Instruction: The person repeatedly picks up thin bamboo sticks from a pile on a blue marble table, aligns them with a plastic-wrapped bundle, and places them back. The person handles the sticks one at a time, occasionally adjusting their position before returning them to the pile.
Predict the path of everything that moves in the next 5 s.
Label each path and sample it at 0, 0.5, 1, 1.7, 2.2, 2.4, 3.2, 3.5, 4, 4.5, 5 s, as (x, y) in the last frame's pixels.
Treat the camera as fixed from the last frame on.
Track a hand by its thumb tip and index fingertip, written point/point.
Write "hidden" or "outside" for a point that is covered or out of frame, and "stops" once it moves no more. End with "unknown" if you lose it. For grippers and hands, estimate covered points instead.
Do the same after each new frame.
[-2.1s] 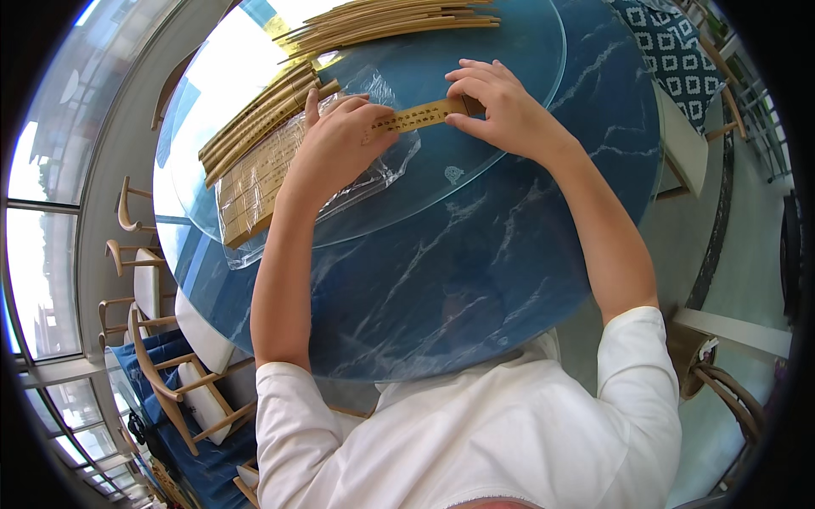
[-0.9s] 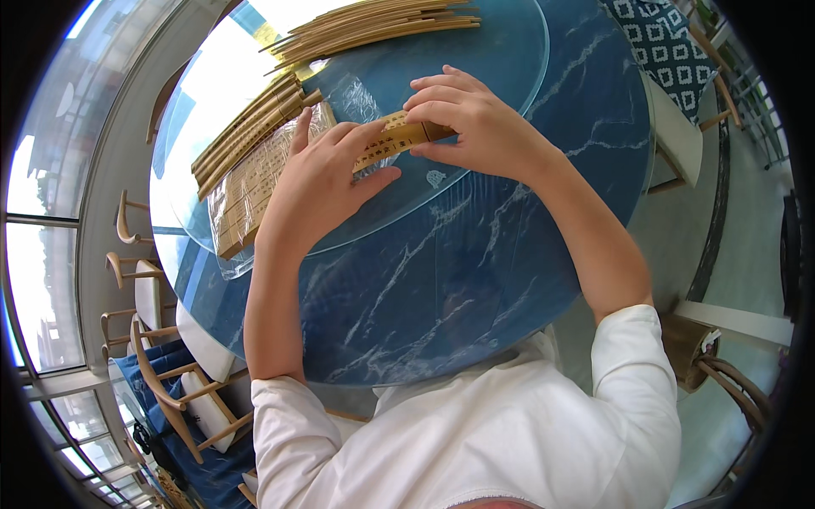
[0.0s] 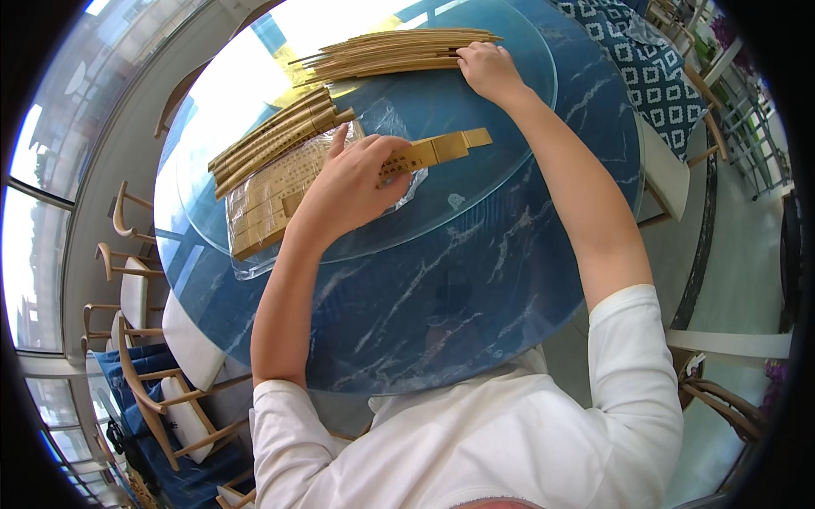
brown paper sleeve with printed characters: (388, 165) (382, 165) (372, 147) (369, 147) (398, 145) (398, 142) (402, 139) (402, 143) (399, 144) (395, 146) (394, 152)
thin bamboo stick: hidden (399, 67) (479, 70) (509, 87) (500, 89) (503, 89) (499, 95) stops
left hand: (405, 173)/(406, 146) (391, 168)/(397, 148) (384, 152)/(376, 141) (387, 161)/(382, 135) (395, 158)/(399, 145) (394, 155)/(400, 140) (404, 147)/(407, 143) (406, 152)/(408, 139) (400, 153)/(406, 135) (405, 157)/(408, 139) (407, 163)/(407, 142)
right hand: (461, 60)/(460, 56) (471, 49)/(470, 49) (581, 64)/(566, 57) (605, 73)/(591, 65) (603, 69)/(593, 70) (605, 70)/(594, 69) (597, 68)/(585, 68) stops

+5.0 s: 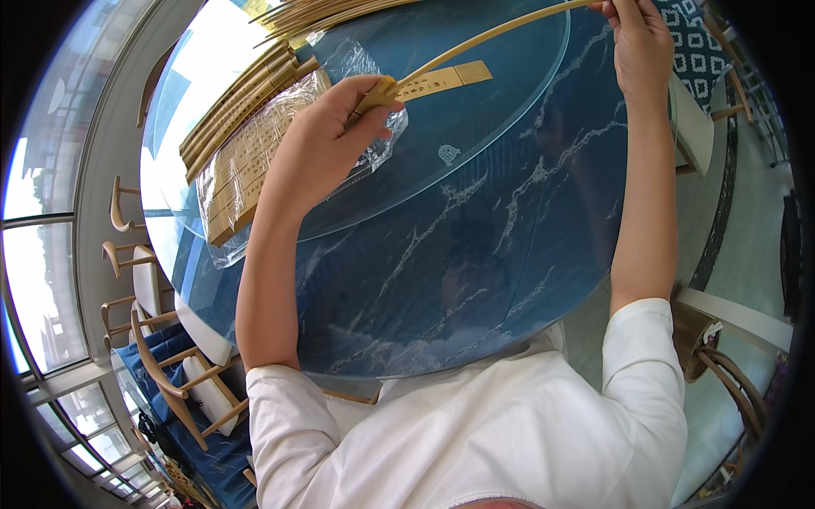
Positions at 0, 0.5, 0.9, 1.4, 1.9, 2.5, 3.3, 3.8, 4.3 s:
brown paper sleeve with printed characters: (367, 101) (365, 100) (362, 93) (356, 96) (352, 99) (350, 94) (382, 98) (383, 102) (378, 105)
thin bamboo stick: (497, 29) (496, 27) (503, 24) (472, 31) (473, 27) (472, 26) (481, 42) stops
left hand: (383, 112)/(383, 87) (385, 109)/(382, 89) (379, 101)/(375, 85) (360, 90)/(368, 87) (368, 107)/(369, 76) (363, 100)/(368, 70) (379, 109)/(395, 93) (381, 106)/(393, 106) (373, 113)/(387, 102)

